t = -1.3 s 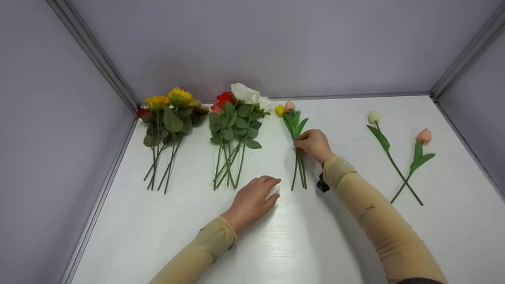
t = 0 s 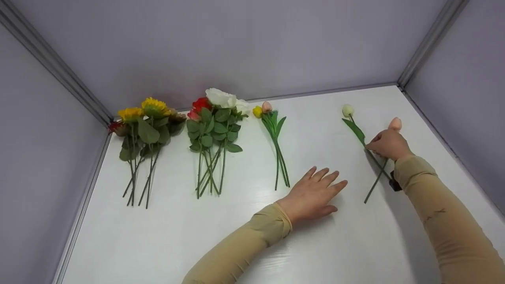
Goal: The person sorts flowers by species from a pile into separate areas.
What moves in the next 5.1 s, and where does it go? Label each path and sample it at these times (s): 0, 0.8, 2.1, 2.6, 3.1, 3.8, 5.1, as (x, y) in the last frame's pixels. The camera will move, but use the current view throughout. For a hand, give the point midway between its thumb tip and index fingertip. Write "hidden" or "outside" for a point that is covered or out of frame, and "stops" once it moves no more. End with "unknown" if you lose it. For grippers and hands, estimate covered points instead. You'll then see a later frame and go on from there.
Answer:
pink tulip: (390, 150) hidden (303, 114) (248, 126) (274, 120) (280, 137) (280, 129)
left hand: (340, 194) (339, 198) (298, 169) (265, 174) (258, 182) (262, 189) unknown

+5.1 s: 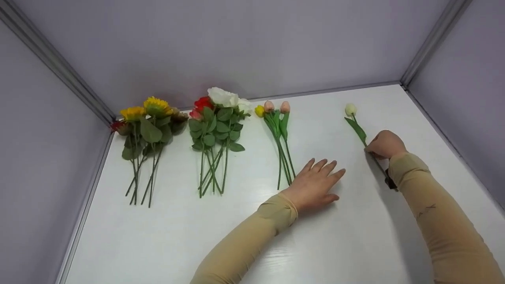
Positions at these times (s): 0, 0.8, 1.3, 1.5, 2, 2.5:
white tulip: (365, 142) (321, 117) (276, 124) (268, 127) (276, 126) (287, 132)
right hand: (367, 150) (321, 128) (280, 136) (273, 139) (281, 135) (292, 141)

